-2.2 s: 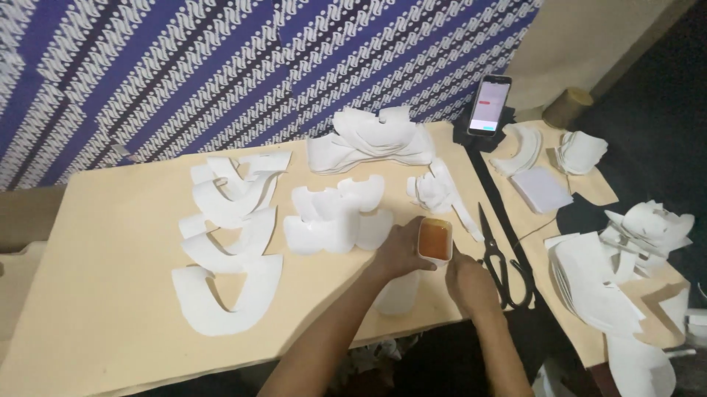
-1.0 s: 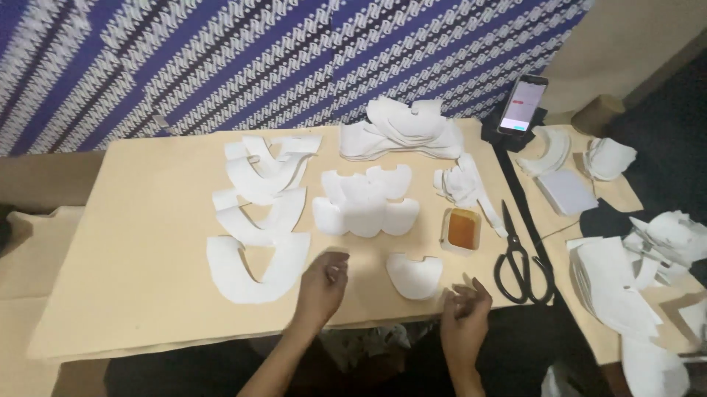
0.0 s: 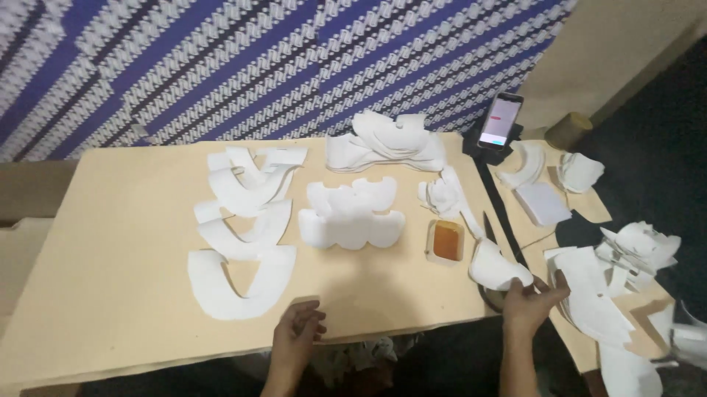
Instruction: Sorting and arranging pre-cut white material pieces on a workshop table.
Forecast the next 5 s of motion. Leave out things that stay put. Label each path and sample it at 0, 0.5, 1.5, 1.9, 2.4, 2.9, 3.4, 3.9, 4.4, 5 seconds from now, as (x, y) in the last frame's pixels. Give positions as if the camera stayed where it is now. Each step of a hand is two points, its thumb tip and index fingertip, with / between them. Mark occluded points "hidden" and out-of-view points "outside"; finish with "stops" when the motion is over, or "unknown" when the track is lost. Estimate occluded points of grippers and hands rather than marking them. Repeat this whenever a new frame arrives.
white U-shaped piece: (245, 201) (257, 190) (375, 293) (452, 348) (463, 356) (465, 358) (491, 365) (461, 338) (409, 306) (350, 322)
white shield-shaped notched piece: (351, 230) (351, 230) (351, 230) (351, 230) (352, 236) (351, 240) (354, 285) (355, 287) (338, 297) (341, 294)
left hand: (312, 318)/(318, 305) (274, 190)/(252, 182) (357, 289)/(349, 257) (338, 231)/(337, 216) (348, 226)/(349, 223) (354, 228)/(351, 229) (353, 280)/(355, 265) (345, 283)/(362, 260) (317, 289)/(353, 302) (337, 309)/(337, 295)
right hand: (520, 282)/(560, 272) (496, 293)/(529, 289) (385, 265)/(376, 259) (424, 354)/(442, 336) (429, 368)/(430, 366) (434, 361)/(462, 341) (465, 361)/(471, 355) (439, 339)/(446, 320) (395, 303)/(400, 286) (354, 307)/(377, 260)

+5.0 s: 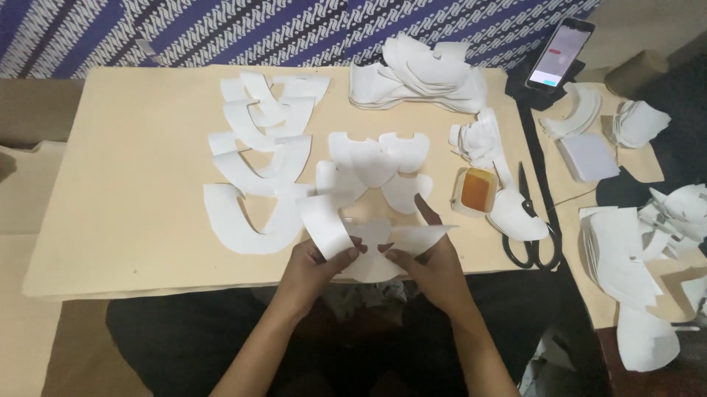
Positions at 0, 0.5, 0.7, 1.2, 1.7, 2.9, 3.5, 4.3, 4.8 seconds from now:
white U-shaped piece: (372, 265) (370, 296) (371, 279) (365, 268) (363, 269) (363, 267) (353, 259) (345, 255) (350, 253)
left hand: (361, 252)/(361, 237) (359, 282)/(349, 272) (362, 262)/(348, 253) (356, 261)/(339, 251) (352, 262)/(332, 247) (350, 264)/(332, 243) (379, 313)/(368, 271) (377, 289)/(372, 260) (373, 291)/(372, 263)
right hand: (380, 251)/(407, 204) (377, 273)/(379, 259) (380, 263)/(387, 245) (372, 262)/(377, 243) (368, 261)/(377, 247) (367, 252)/(381, 243) (371, 260)/(377, 247) (383, 251)/(384, 243) (393, 243)/(394, 239)

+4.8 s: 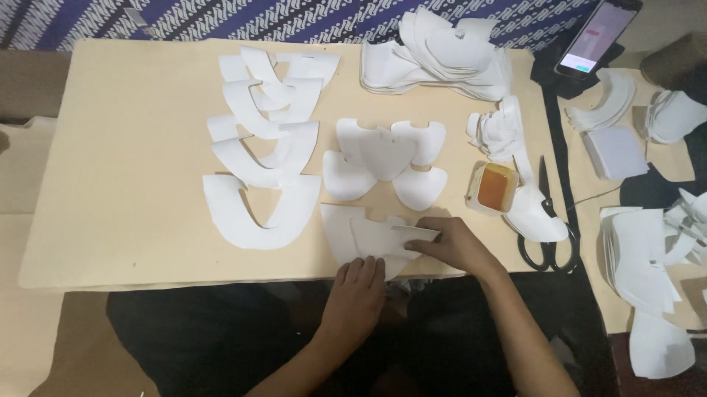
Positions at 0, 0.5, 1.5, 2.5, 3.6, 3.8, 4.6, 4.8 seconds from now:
white U-shaped piece: (359, 251) (363, 250) (352, 249) (323, 243) (352, 224) (352, 224) (357, 221) (356, 219)
white shield-shaped notched piece: (376, 239) (378, 240) (376, 235) (350, 248) (365, 236) (366, 235) (361, 242) (364, 241)
left hand: (382, 292)/(382, 262) (392, 285)/(384, 265) (406, 277)/(399, 241) (344, 286)/(354, 254) (373, 277)/(372, 250) (378, 281)/(374, 248) (376, 278)/(368, 246) (376, 287)/(369, 247)
right hand: (406, 245)/(407, 239) (405, 247)/(408, 243) (406, 228)/(412, 227) (377, 230)/(372, 212) (381, 226)/(389, 224) (378, 222)/(382, 219) (374, 228)/(380, 221) (372, 227)/(380, 220)

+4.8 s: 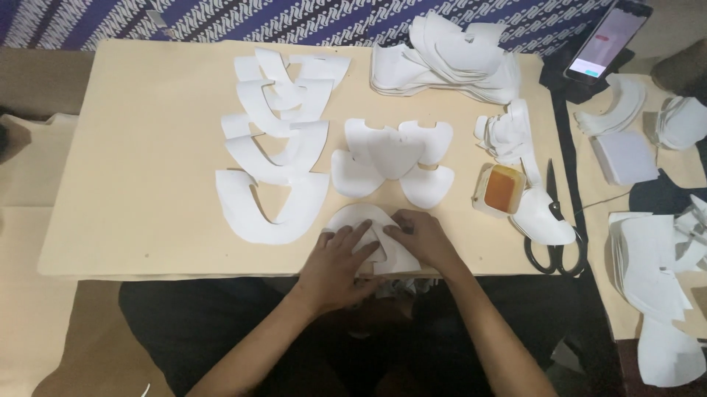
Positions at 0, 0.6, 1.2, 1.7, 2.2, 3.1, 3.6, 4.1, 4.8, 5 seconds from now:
white U-shaped piece: (363, 217) (368, 217) (368, 218) (370, 219) (368, 219) (378, 226) (365, 234) (377, 275) (372, 287) (374, 286)
white shield-shaped notched piece: (371, 239) (374, 243) (377, 245) (376, 240) (375, 241) (375, 243) (364, 252) (377, 302) (373, 307) (374, 308)
left hand: (382, 284)/(376, 246) (359, 254)/(370, 226) (354, 258)/(376, 232) (358, 267)/(383, 244) (366, 263)/(385, 249) (356, 243)/(371, 226) (358, 230)/(347, 222) (366, 274)/(374, 277) (362, 284)/(358, 292) (365, 286)/(350, 303)
right hand: (379, 225)/(388, 219) (397, 228)/(399, 222) (395, 247)/(401, 228) (399, 250)/(402, 247) (396, 261)/(407, 252) (360, 312)/(363, 267) (385, 234)/(396, 223) (385, 263)/(385, 264) (387, 291)/(397, 272) (390, 289)/(395, 295)

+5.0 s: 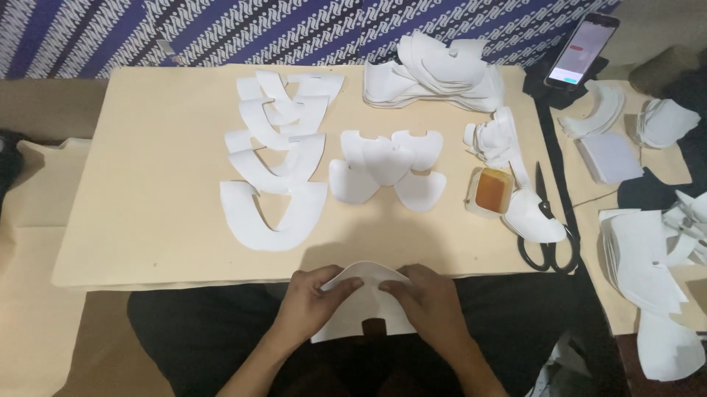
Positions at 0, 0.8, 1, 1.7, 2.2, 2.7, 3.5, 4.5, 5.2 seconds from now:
white U-shaped piece: (369, 280) (370, 225) (371, 221) (386, 283) (369, 305) (379, 308) (378, 302) (374, 260) (360, 250)
white shield-shaped notched piece: (370, 301) (370, 245) (370, 239) (372, 294) (362, 288) (378, 284) (379, 281) (374, 243) (359, 230)
left hand: (360, 280)/(347, 296) (354, 262)/(349, 263) (356, 256)/(343, 250) (355, 269)/(354, 269) (363, 249)/(362, 263) (348, 273)/(355, 260) (349, 255)/(354, 263) (359, 261)/(357, 255) (346, 244)/(342, 233)
right hand: (384, 282)/(390, 289) (391, 263)/(398, 266) (385, 266)/(396, 258) (387, 273)/(385, 272) (393, 266)/(390, 273) (413, 250)/(411, 250) (405, 249)/(408, 233) (386, 262)/(392, 250) (366, 260)/(379, 241)

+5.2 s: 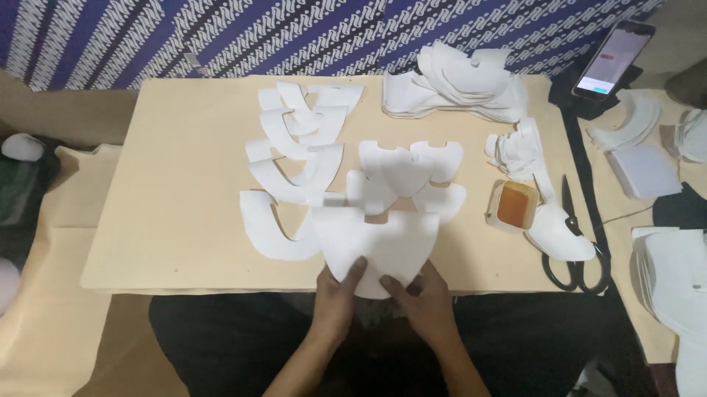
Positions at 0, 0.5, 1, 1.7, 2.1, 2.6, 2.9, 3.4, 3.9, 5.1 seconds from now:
white U-shaped piece: (377, 265) (213, 105) (274, 128) (428, 224) (449, 229) (599, 207) outside hidden hidden hidden
white shield-shaped notched piece: (377, 245) (213, 90) (273, 118) (431, 208) (451, 209) (605, 194) outside hidden hidden hidden
left hand: (363, 259)/(359, 246) (220, 110)/(195, 93) (272, 134)/(265, 122) (430, 227)/(419, 216) (428, 232)/(422, 210) (375, 274)/(384, 267) (376, 271)/(384, 262) (360, 271)/(371, 268) (321, 216)/(322, 205) (388, 197)/(393, 183)
right hand: (384, 276)/(397, 256) (432, 250)/(431, 245) (432, 245)/(432, 246) (464, 233)/(450, 218) (477, 243)/(477, 226) (600, 227)/(610, 217) outside (631, 296)/(674, 310) (440, 238)/(443, 229) (420, 176)/(418, 165)

